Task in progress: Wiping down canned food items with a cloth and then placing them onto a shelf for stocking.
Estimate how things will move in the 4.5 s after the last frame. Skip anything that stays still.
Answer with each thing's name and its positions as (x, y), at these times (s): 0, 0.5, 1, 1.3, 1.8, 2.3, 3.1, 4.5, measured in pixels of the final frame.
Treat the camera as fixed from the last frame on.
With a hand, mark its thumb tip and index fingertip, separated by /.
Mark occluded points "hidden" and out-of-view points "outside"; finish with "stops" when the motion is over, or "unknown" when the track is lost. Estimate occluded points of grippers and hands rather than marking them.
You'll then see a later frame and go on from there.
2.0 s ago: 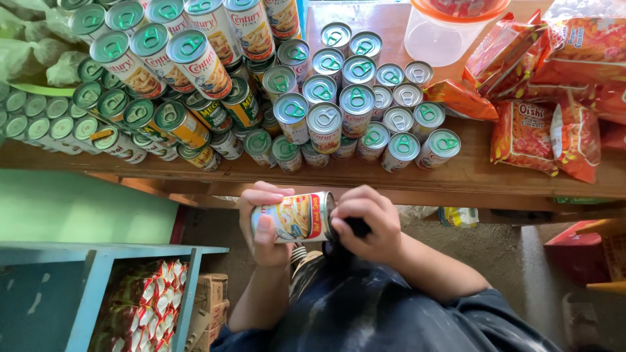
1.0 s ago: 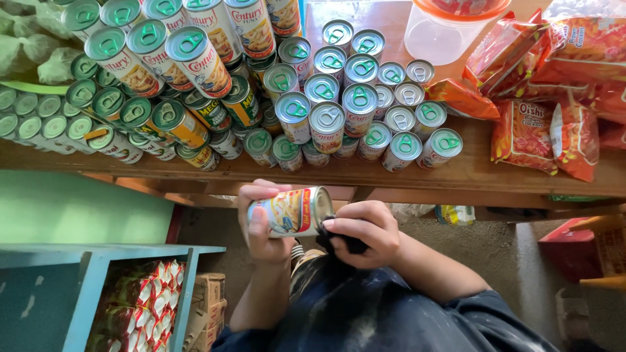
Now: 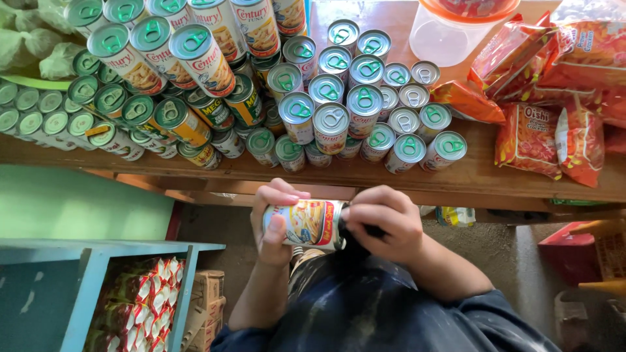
white Century Tuna can: (303, 224) (305, 222) (300, 217) (298, 214) (281, 209) (237, 200) (185, 197) (210, 204)
black cloth: (358, 238) (359, 237) (356, 243) (352, 233) (333, 239) (304, 231) (271, 229) (296, 233)
left hand: (281, 221)/(297, 208) (280, 223)/(295, 209) (274, 214)/(291, 202) (276, 213)/(290, 200) (258, 206)/(275, 195) (205, 203)/(225, 186) (136, 205)/(166, 178) (169, 210)/(194, 182)
right hand: (347, 224)/(344, 218) (350, 218)/(347, 210) (340, 229)/(339, 222) (340, 212)/(339, 207) (323, 220)/(321, 214) (283, 212)/(280, 203) (252, 223)/(247, 217) (266, 207)/(265, 200)

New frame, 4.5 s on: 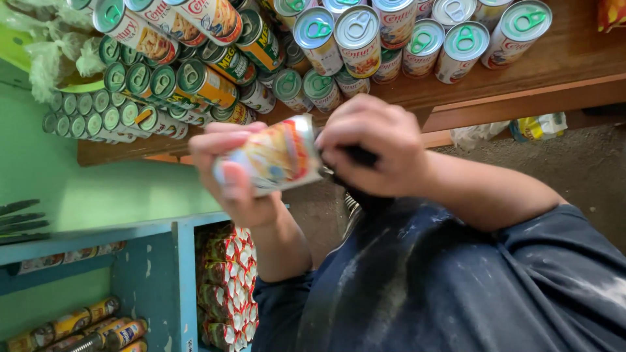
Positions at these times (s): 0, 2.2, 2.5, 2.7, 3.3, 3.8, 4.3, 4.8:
white Century Tuna can: (269, 158) (232, 196) (219, 222) (215, 226) (213, 241) (237, 234) (275, 225) (285, 241)
black cloth: (360, 174) (244, 222) (237, 240) (232, 245) (234, 255) (235, 257) (291, 250) (303, 262)
left hand: (233, 168)/(250, 140) (191, 224)/(178, 180) unknown
right hand: (324, 152)/(322, 145) (238, 208)/(249, 175) (220, 235)/(233, 202) (215, 240)/(229, 208) (214, 255)/(228, 224) (230, 249)/(232, 212) (291, 234)/(291, 225) (304, 242)/(304, 236)

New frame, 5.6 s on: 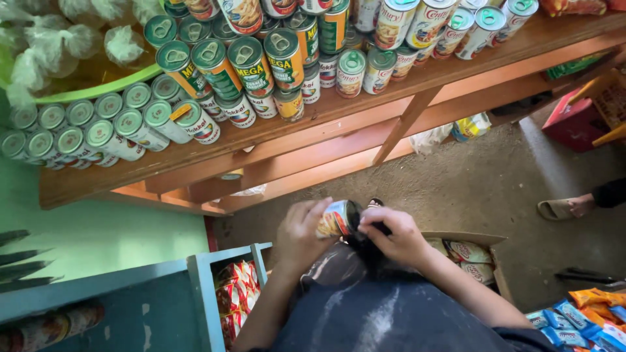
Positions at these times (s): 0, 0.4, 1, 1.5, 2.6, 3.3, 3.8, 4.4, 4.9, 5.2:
white Century Tuna can: (330, 221) (328, 221) (335, 225) (332, 219) (363, 218) (374, 214) (376, 218) (373, 218) (370, 214) (367, 216)
black cloth: (368, 240) (366, 240) (370, 235) (368, 239) (399, 251) (412, 252) (416, 251) (413, 245) (405, 250) (405, 254)
left hand: (340, 235)/(335, 201) (338, 235)/(334, 201) (346, 238)/(341, 203) (342, 231)/(336, 198) (367, 231)/(375, 199) (377, 228)/(388, 195) (380, 229)/(389, 197) (375, 229)/(383, 195) (372, 228)/(379, 194) (371, 229)/(376, 195)
right hand: (363, 227)/(362, 222) (362, 230)/(361, 223) (361, 223)/(362, 212) (362, 228)/(362, 224) (392, 227)/(393, 226) (402, 227)/(406, 228) (405, 226)/(410, 225) (402, 223)/(407, 221) (395, 226)/(398, 227) (393, 232)/(396, 233)

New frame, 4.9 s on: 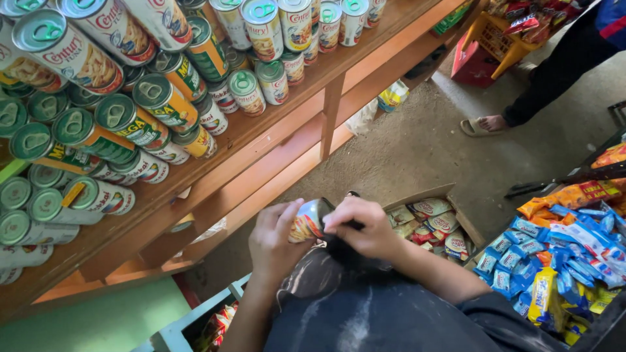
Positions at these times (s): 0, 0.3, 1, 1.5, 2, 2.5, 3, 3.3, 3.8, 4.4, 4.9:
white Century Tuna can: (306, 222) (304, 225) (304, 227) (307, 229) (309, 227) (302, 222) (306, 229) (308, 228) (304, 224) (320, 221) (318, 220)
black cloth: (344, 244) (345, 249) (345, 243) (351, 243) (349, 239) (344, 242) (345, 238) (346, 241) (346, 245) (360, 235) (357, 235)
left hand: (316, 234)/(304, 202) (315, 235)/(302, 204) (315, 234)/(303, 207) (316, 235)/(303, 206) (314, 233)/(306, 202) (311, 230)/(298, 201) (314, 235)/(302, 205) (317, 237)/(305, 207) (313, 232)/(300, 203) (326, 228)/(321, 198) (327, 226)/(317, 197)
right hand: (328, 226)/(330, 226) (327, 233)/(329, 233) (328, 231)/(329, 227) (331, 231)/(333, 226) (332, 221)/(335, 217) (327, 232)/(329, 228) (328, 223)/(331, 219) (328, 224)/(331, 219) (327, 233)/(329, 229) (343, 220)/(348, 215) (341, 220)/(344, 217)

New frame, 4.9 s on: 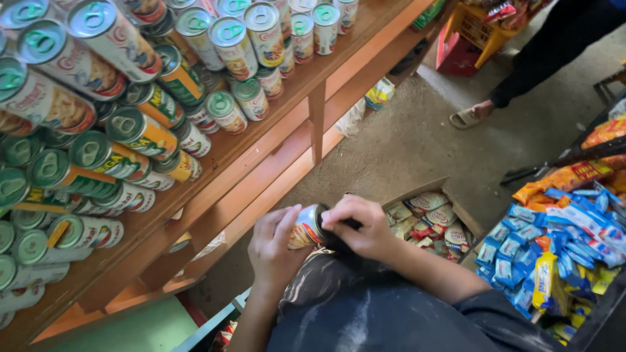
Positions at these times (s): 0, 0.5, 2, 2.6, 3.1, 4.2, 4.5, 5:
white Century Tuna can: (303, 228) (302, 235) (297, 225) (301, 229) (292, 221) (296, 232) (298, 231) (288, 223)
left hand: (314, 232)/(299, 206) (315, 237)/(299, 211) (309, 233)/(292, 206) (311, 233)/(294, 209) (305, 228)/(287, 203) (307, 232)/(292, 211) (310, 235)/(293, 210) (301, 231)/(282, 204)
right hand: (325, 226)/(326, 223) (322, 228)/(322, 226) (318, 219)/(319, 217) (316, 215)/(317, 215) (312, 220)/(314, 220) (313, 214)/(316, 211) (311, 213)/(312, 213) (308, 222)/(310, 222)

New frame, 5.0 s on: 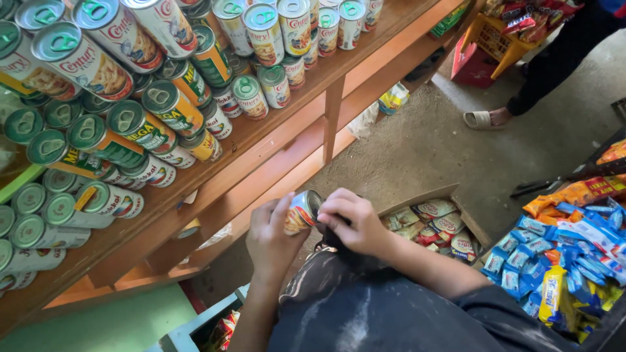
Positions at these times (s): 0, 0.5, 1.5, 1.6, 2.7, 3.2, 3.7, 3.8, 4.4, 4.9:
white Century Tuna can: (298, 214) (304, 221) (303, 221) (311, 225) (304, 224) (307, 228) (302, 229) (299, 226) (304, 226) (308, 227)
left hand: (310, 224)/(295, 195) (317, 232)/(303, 201) (312, 234)/(304, 202) (315, 238)/(308, 203) (311, 235)/(302, 205) (315, 238)/(306, 208) (311, 235)/(301, 209) (310, 232)/(300, 208) (312, 231)/(302, 208) (316, 237)/(307, 210)
right hand: (319, 213)/(321, 214) (319, 209)/(322, 212) (316, 205)/(328, 216) (323, 195)/(330, 206) (324, 202)/(316, 197) (325, 206)/(320, 202) (322, 204)/(317, 201) (322, 213)/(317, 208) (323, 204)/(317, 203) (323, 205)/(318, 202)

